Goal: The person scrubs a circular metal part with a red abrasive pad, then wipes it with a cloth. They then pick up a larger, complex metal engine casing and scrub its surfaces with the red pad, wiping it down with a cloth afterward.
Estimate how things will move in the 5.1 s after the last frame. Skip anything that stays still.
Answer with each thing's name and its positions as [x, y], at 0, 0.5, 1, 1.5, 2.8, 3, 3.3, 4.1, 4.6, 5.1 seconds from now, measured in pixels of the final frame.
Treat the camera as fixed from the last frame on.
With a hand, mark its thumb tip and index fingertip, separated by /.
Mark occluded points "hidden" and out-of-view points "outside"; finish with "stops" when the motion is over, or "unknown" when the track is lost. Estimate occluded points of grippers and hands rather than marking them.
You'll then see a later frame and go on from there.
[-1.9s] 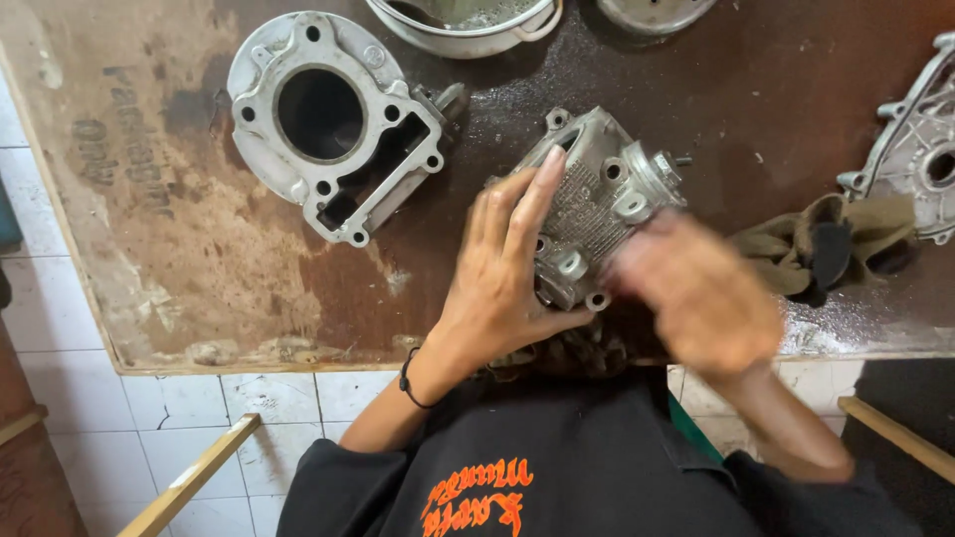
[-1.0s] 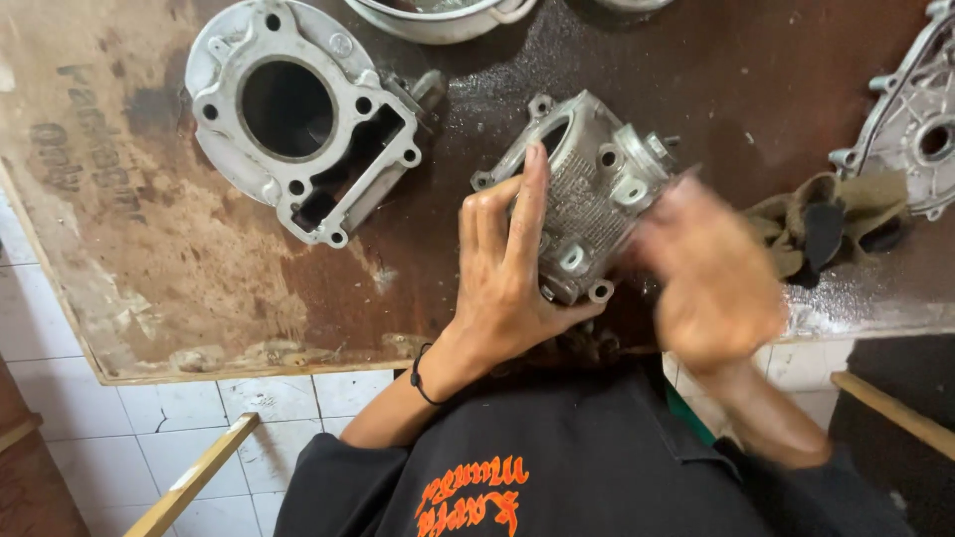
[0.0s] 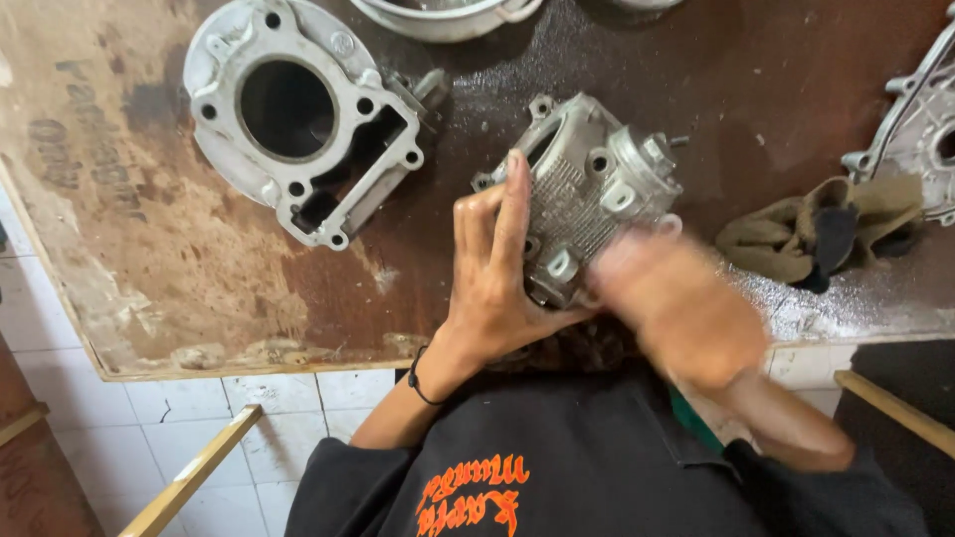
red abrasive pad: [612, 265] [576, 289] [584, 288] [620, 277] [734, 249] [667, 241] [630, 264] [650, 216] [633, 240] [587, 282]
right hand: [621, 275]/[610, 253] [620, 268]/[603, 256] [627, 280]/[597, 264] [645, 300]/[616, 283] [717, 266]/[683, 251] [699, 258]/[660, 251] [671, 261]/[637, 258] [650, 259]/[619, 248] [586, 317]/[567, 297] [602, 267]/[594, 260]

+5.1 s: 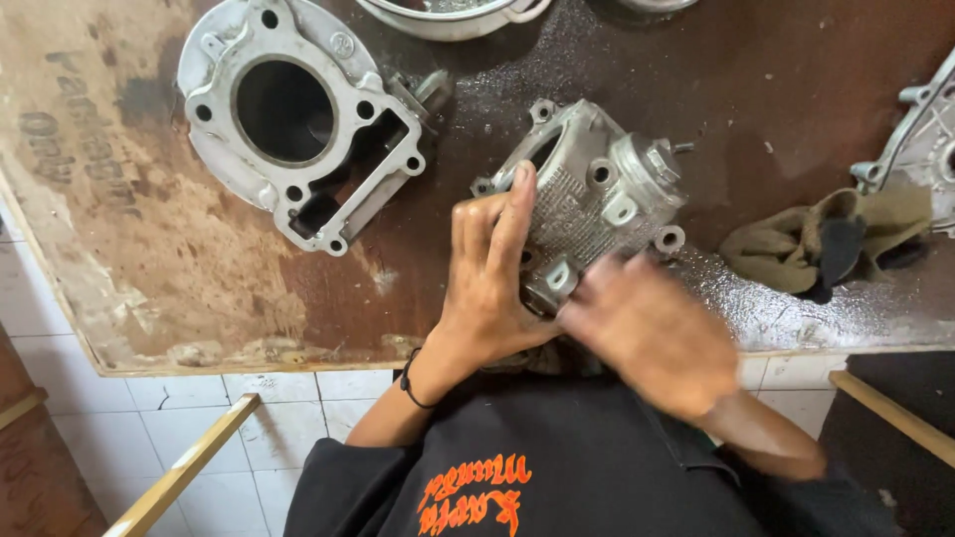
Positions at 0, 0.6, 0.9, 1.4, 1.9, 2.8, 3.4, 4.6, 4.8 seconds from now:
red abrasive pad: [588, 286] [588, 282] [591, 296] [677, 230] [594, 312] [587, 303] [564, 290] [610, 332] [626, 268]
left hand: [588, 305]/[516, 178] [585, 303]/[516, 176] [585, 300]/[519, 170] [595, 303]/[521, 170] [588, 308]/[526, 179] [586, 303]/[533, 173] [583, 283]/[523, 172] [586, 304]/[500, 166] [594, 312]/[513, 164]
right hand: [603, 271]/[595, 263] [619, 273]/[605, 268] [626, 290]/[611, 280] [678, 255]/[676, 235] [590, 304]/[598, 297] [586, 288]/[587, 262] [598, 303]/[576, 250] [626, 328]/[617, 291] [624, 283]/[636, 260]

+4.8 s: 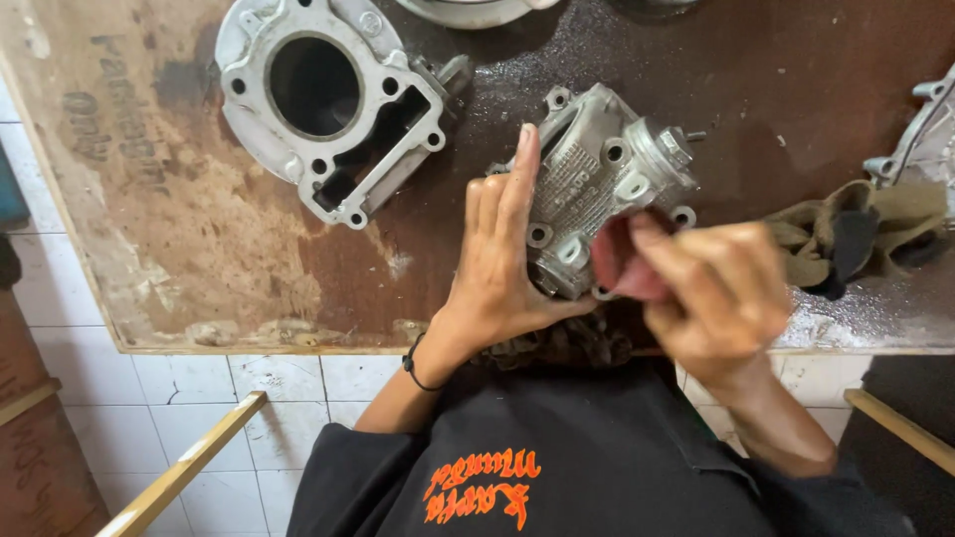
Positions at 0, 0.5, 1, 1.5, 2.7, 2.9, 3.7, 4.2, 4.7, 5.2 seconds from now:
finned metal cylinder head: [595, 186] [591, 191] [590, 184] [591, 190] [579, 180] [581, 183] [577, 181] [570, 183] [573, 187] [579, 192]
red abrasive pad: [628, 257] [620, 281] [619, 246] [620, 294] [650, 236] [613, 278] [601, 296] [647, 257] [684, 235] [604, 304]
left hand: [596, 299]/[520, 147] [595, 300]/[516, 152] [592, 299]/[522, 148] [587, 297]/[525, 149] [534, 120]/[546, 178] [528, 119]/[536, 182] [523, 129]/[542, 177] [528, 134]/[549, 170] [534, 134]/[561, 163] [555, 118]/[579, 130]
right hand: [625, 272]/[638, 247] [625, 277]/[603, 257] [631, 254]/[605, 228] [632, 289]/[615, 261] [614, 273]/[618, 237] [604, 283]/[607, 249] [612, 289]/[599, 256] [635, 268]/[616, 249] [645, 264]/[646, 240] [631, 282]/[632, 260]

